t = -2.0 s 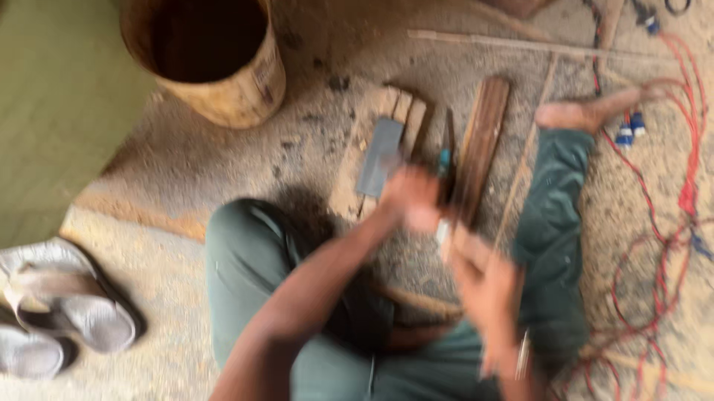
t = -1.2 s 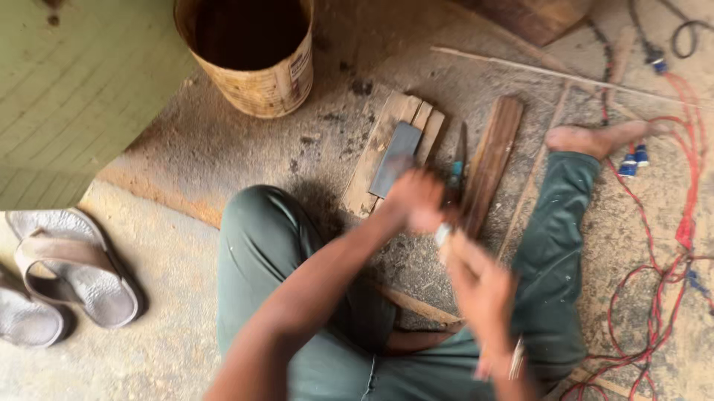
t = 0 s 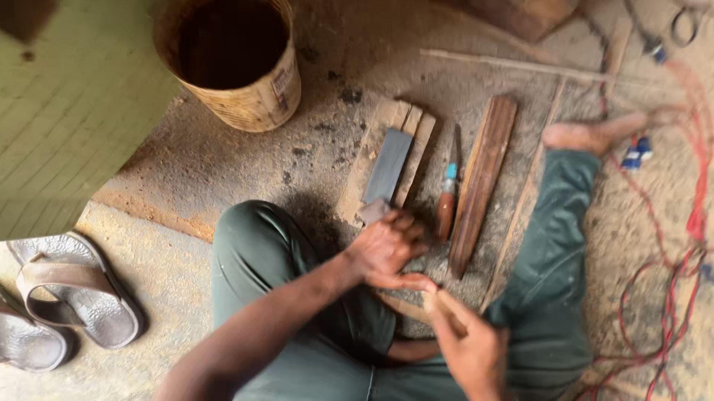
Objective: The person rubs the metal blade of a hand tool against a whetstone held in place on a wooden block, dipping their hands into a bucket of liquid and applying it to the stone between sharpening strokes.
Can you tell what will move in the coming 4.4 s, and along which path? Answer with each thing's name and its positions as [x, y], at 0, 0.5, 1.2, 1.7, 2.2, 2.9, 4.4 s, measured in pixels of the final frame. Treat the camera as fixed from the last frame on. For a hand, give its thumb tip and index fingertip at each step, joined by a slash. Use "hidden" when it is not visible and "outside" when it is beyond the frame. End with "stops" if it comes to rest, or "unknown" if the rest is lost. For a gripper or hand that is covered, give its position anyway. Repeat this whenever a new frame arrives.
wide chisel with wooden handle: [418, 275] [417, 268] [436, 230] [429, 250] [411, 263] [441, 191] [437, 215]
left hand: [428, 296]/[424, 248] [418, 255]/[408, 244] [430, 221]/[424, 211] [409, 248]/[401, 239] [398, 248]/[392, 243] [432, 178]/[427, 177] [423, 210]/[418, 201]
right hand: [434, 303]/[443, 283] [437, 304]/[446, 284] [458, 262]/[462, 245] [447, 284]/[457, 268] [431, 294]/[442, 280] [454, 212]/[464, 193] [458, 247]/[452, 239]

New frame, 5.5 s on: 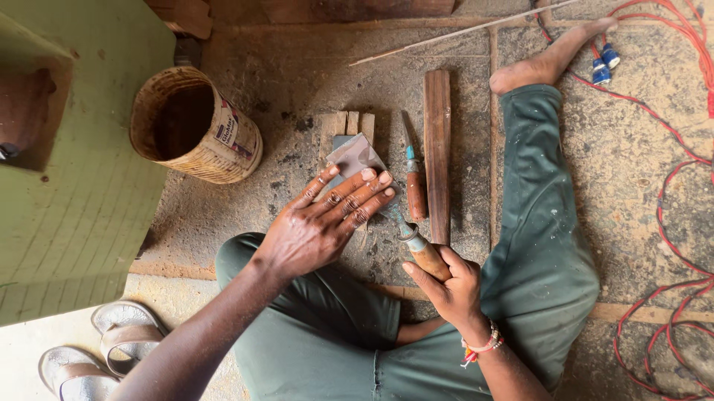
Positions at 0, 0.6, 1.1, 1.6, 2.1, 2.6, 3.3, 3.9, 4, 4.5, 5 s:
wide chisel with wooden handle: [397, 217] [398, 219] [395, 218] [391, 230] [384, 232] [384, 234] [385, 232] [400, 221] [398, 218] [397, 219] [412, 207]
left hand: [353, 220]/[390, 189] [321, 202]/[360, 163] [318, 188]/[325, 140] [338, 173]/[319, 146] [327, 174]/[328, 173] [324, 177]/[321, 171] [313, 177]/[314, 164] [180, 102]/[180, 107] [190, 112]/[181, 119] [202, 115]/[189, 120] [273, 131]/[281, 133]
right hand: [407, 266]/[421, 258] [409, 267]/[422, 255] [409, 267]/[423, 256] [407, 270]/[421, 257] [406, 271]/[420, 261] [405, 271]/[420, 263] [406, 271]/[419, 262] [411, 265]/[425, 253] [411, 264]/[425, 255] [410, 264]/[425, 256] [416, 251]/[432, 253]

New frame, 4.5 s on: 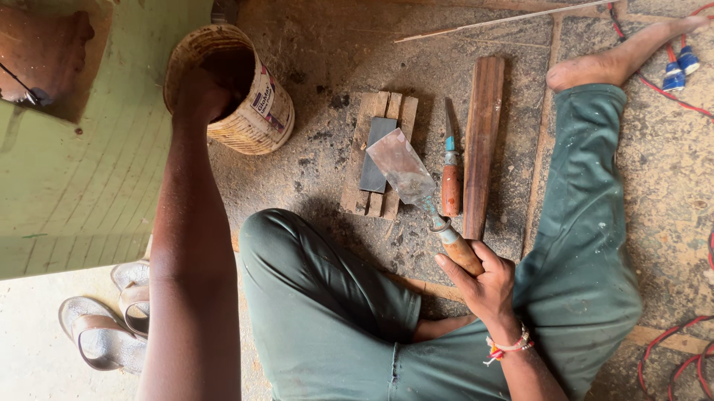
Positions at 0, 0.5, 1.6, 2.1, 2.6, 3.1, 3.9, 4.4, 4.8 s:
wide chisel with wooden handle: [431, 209] [446, 199] [432, 224] [445, 196] [446, 191] [450, 194] [451, 206] [443, 209] [440, 240]
left hand: [235, 77]/[220, 81] [312, 102]/[320, 105] [454, 219]/[424, 224] [464, 185]/[438, 182] [471, 180]/[445, 172] [477, 182]/[448, 177] [454, 216]/[435, 200] [458, 201]/[430, 199] [436, 246]/[438, 217]
right hand: [439, 258]/[455, 251] [446, 245]/[461, 249] [443, 254]/[445, 234] [456, 222]/[462, 205] [454, 212]/[459, 191] [459, 215]/[464, 195] [464, 235]/[468, 216] [453, 234]/[455, 212] [464, 269]/[468, 247]

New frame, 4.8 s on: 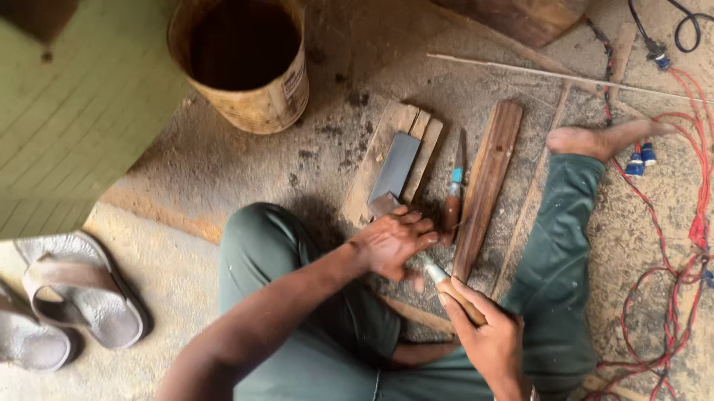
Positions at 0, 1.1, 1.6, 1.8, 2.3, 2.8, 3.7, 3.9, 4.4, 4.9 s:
wide chisel with wooden handle: [427, 262] [425, 257] [421, 262] [452, 191] [456, 190] [462, 206] [419, 272] [459, 187] [448, 196] [444, 207]
left hand: [419, 266]/[424, 237] [413, 223]/[410, 210] [410, 249]/[433, 225] [458, 195]/[475, 153] [446, 187]/[439, 169] [452, 211]/[442, 190] [416, 245]/[419, 219] [461, 181]/[483, 142] [446, 215]/[444, 195] [424, 207]/[417, 206]
right hand: [452, 298]/[459, 277] [448, 290]/[456, 270] [440, 296]/[448, 278] [470, 219]/[476, 202] [474, 222]/[480, 204] [484, 244]/[490, 230] [445, 302]/[450, 281] [477, 213]/[485, 194] [467, 228]/[471, 213] [462, 239]/[466, 222]

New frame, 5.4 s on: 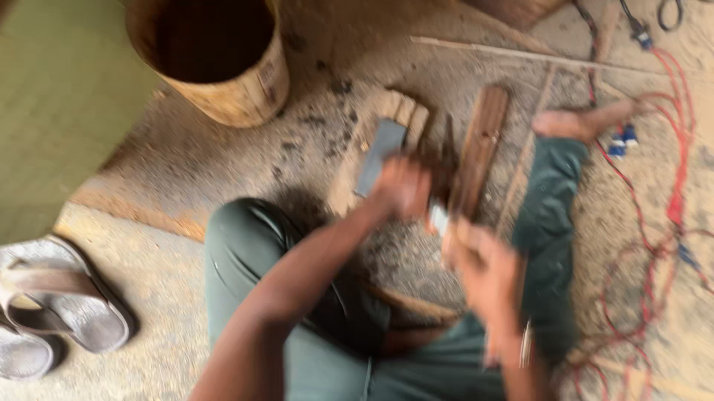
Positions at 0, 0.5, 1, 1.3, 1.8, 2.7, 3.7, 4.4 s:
wide chisel with wooden handle: [433, 211] [426, 235] [423, 249] [445, 195] [445, 181] [442, 189] [438, 212] [453, 173]
left hand: [422, 211]/[421, 186] [414, 231]/[407, 200] [411, 228]/[403, 208] [442, 183]/[436, 176] [450, 174]/[459, 134] [434, 183]/[426, 168] [426, 223]/[412, 200] [442, 168]/[434, 163]
right hand: [451, 241]/[460, 225] [449, 269]/[452, 254] [440, 283]/[449, 267] [465, 228]/[471, 212] [463, 209]/[468, 193] [456, 217]/[463, 204] [459, 246]/[458, 236] [469, 204]/[476, 186]

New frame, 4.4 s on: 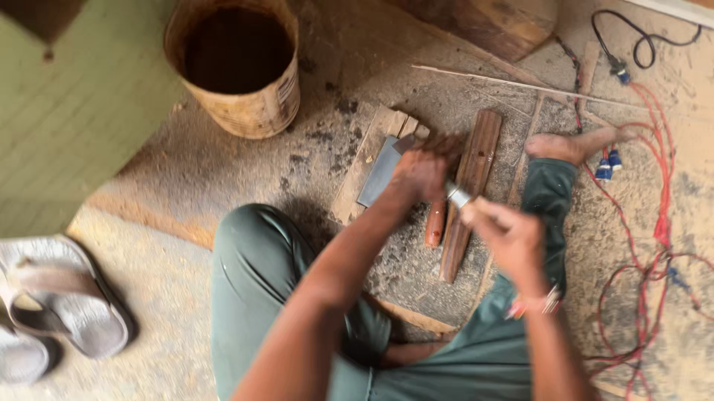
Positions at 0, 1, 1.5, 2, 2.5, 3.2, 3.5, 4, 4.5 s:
wide chisel with wooden handle: [451, 189] [416, 242] [402, 244] [395, 246] [393, 249] [435, 253] [446, 248] [435, 247] [418, 245]
grey rectangular whetstone: [379, 172] [379, 172] [379, 172] [379, 172] [379, 172] [379, 172] [378, 171] [396, 172] [385, 170]
left hand: [441, 185]/[433, 181] [371, 180]/[347, 147] [354, 171]/[337, 150] [359, 173]/[345, 155] [357, 171]/[346, 156] [385, 138]/[361, 120] [401, 143]/[375, 95] [377, 187]/[363, 154] [377, 208]/[356, 177]
right hand: [467, 217]/[473, 200] [430, 285]/[447, 273] [417, 283]/[435, 271] [413, 288]/[431, 274] [411, 288]/[430, 274] [404, 285]/[412, 284] [412, 276]/[422, 279] [406, 275]/[415, 279] [399, 272]/[409, 279]

